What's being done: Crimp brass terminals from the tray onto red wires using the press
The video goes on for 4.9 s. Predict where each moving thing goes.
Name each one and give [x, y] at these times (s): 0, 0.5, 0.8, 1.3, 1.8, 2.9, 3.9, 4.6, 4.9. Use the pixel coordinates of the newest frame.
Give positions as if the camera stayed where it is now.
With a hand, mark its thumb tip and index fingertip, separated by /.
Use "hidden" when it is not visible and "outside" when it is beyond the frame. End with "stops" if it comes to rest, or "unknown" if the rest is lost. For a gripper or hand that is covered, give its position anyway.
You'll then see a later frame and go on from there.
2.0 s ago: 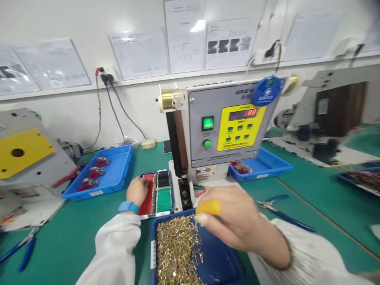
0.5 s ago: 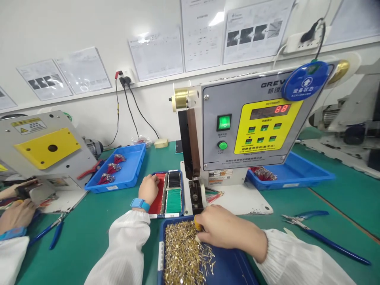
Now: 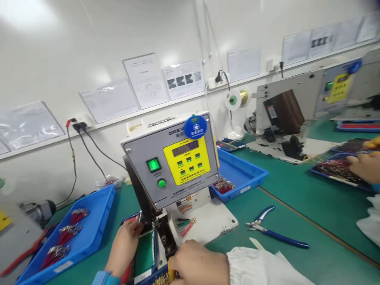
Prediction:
bunch of short colored wires: [139, 218] [149, 230] [150, 229] [149, 232] [141, 223] [145, 224] [151, 223] stops
small brass terminal: hidden hidden hidden hidden hidden outside [160, 221] stops
left hand: [138, 226]/[143, 228] [147, 232]/[151, 235] [147, 230]/[151, 234] [146, 232]/[149, 237] [143, 227]/[147, 228] [142, 226]/[146, 228] [145, 227]/[152, 224] stops
right hand: outside/[175, 276] outside/[182, 284] outside outside outside outside [159, 223]/[165, 225] [161, 221]/[166, 223] [162, 221]/[165, 224]

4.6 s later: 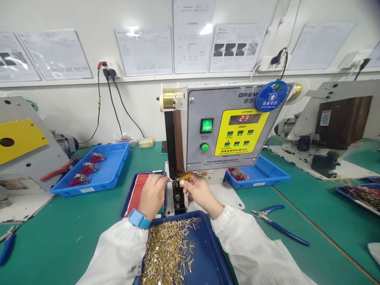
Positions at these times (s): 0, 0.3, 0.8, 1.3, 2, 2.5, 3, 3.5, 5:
bunch of short colored wires: [170, 180] [170, 180] [171, 179] [172, 180] [172, 181] [172, 180] [171, 181] [171, 180] [195, 197]
small brass terminal: [178, 180] [178, 181] [178, 180] [178, 181] [178, 181] [179, 180] [178, 180] [179, 180] [198, 191]
right hand: [181, 180]/[182, 183] [181, 180]/[182, 184] [181, 181]/[182, 184] [181, 180]/[183, 183] [180, 180]/[182, 183] [180, 179]/[182, 182] [180, 179]/[181, 183] [181, 179]/[181, 182] [198, 186]/[201, 187]

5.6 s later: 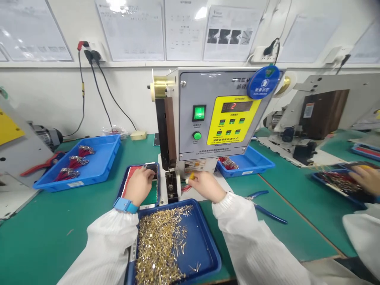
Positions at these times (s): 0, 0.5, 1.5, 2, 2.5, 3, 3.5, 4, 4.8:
bunch of short colored wires: hidden hidden [147, 175] [149, 173] [152, 171] [162, 171] stops
small brass terminal: hidden hidden hidden [169, 220] [168, 196] [171, 174] stops
left hand: [152, 175]/[155, 176] [149, 181]/[152, 185] [148, 180]/[151, 181] [148, 175]/[151, 178] [152, 172]/[154, 174] [156, 173]/[161, 172] [157, 173]/[163, 172] stops
right hand: [189, 180]/[191, 183] [176, 230]/[176, 225] [175, 221]/[174, 223] [174, 217]/[171, 219] [173, 197]/[169, 196] [173, 175]/[175, 176] [172, 171]/[175, 174] stops

